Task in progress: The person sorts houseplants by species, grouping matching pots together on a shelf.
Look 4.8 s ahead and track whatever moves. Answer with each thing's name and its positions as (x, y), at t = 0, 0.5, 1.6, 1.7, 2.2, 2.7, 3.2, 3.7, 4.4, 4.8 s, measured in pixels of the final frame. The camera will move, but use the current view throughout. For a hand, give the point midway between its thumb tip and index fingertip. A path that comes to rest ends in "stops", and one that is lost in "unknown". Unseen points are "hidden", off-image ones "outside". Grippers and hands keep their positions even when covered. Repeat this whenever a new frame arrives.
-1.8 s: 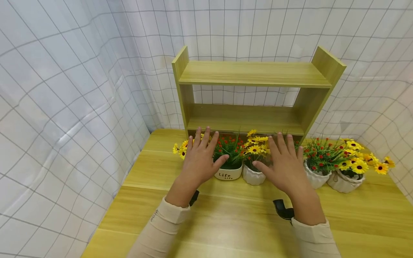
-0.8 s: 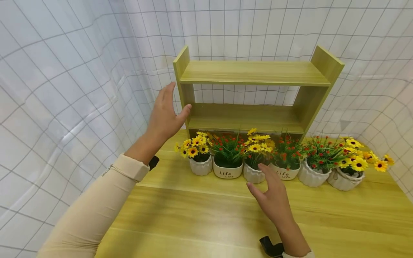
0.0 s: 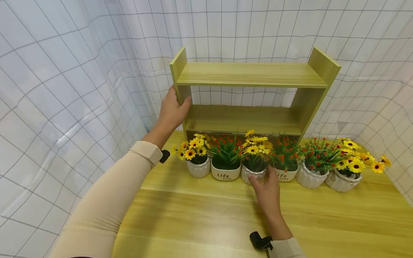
yellow flowers in wide white ribbed pot: (254, 163) (254, 163) (255, 162) (254, 162) (255, 162) (254, 162) (255, 164) (256, 164) (262, 156) (274, 145)
right hand: (252, 169) (252, 167) (249, 164) (249, 164) (249, 165) (249, 165) (251, 167) (250, 168) (257, 162) (269, 152)

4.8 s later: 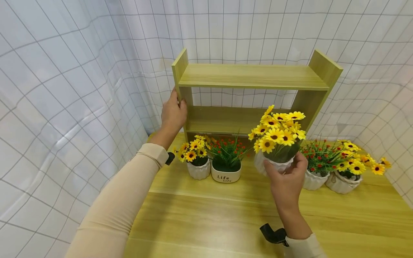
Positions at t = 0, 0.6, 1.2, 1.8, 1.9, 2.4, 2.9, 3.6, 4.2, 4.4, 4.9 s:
yellow flowers in wide white ribbed pot: (276, 147) (308, 110) (327, 69) (318, 54) (316, 52) (313, 48) stops
right hand: (271, 154) (302, 118) (321, 80) (311, 63) (311, 60) (308, 54) (306, 51) (323, 68) (361, 131) (372, 148) (377, 177)

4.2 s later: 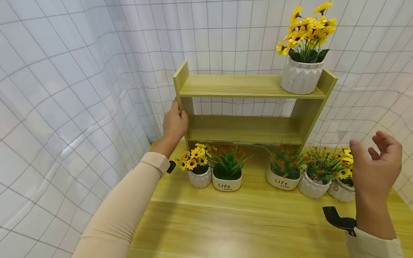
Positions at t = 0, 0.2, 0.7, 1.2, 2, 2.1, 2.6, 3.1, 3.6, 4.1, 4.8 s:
yellow flowers in white pot with twine bow: (347, 180) (347, 180) (347, 180) (347, 180) (352, 178) (352, 178) (353, 179) (360, 177) (377, 164) (381, 145) (360, 106)
right hand: (358, 136) (371, 153) (379, 182) (356, 186) (345, 182) (345, 182) (345, 182) (353, 182) (369, 170) (373, 152) (353, 111)

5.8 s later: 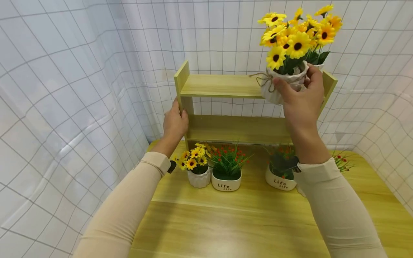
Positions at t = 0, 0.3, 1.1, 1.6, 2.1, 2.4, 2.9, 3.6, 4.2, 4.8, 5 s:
yellow flowers in white pot with twine bow: (288, 64) (270, 61) (259, 59) stops
right hand: (280, 70) (264, 66) (252, 64) (256, 62) (254, 99) (242, 127) (210, 159) (194, 177) (195, 174) (195, 170) (195, 170)

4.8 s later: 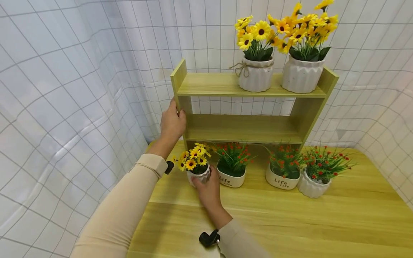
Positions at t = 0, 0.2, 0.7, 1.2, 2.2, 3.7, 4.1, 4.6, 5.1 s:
yellow flowers in small white ribbed pot: (198, 168) (198, 167) (197, 167) (197, 170) (197, 172) (228, 136) (235, 100) (229, 71) (216, 63)
right hand: (194, 170) (194, 170) (192, 169) (193, 171) (193, 172) (224, 139) (231, 106) (225, 80) (210, 71)

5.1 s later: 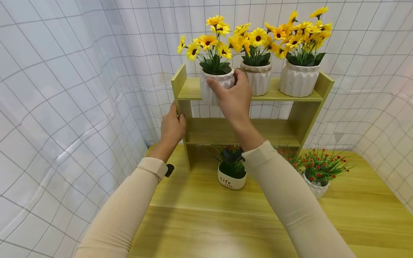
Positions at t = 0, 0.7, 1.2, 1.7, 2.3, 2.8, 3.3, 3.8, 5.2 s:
yellow flowers in small white ribbed pot: (216, 67) (205, 61) stops
right hand: (210, 75) (203, 67) (210, 75) (246, 130) (278, 170) (304, 187) (320, 185) (315, 183) (319, 179)

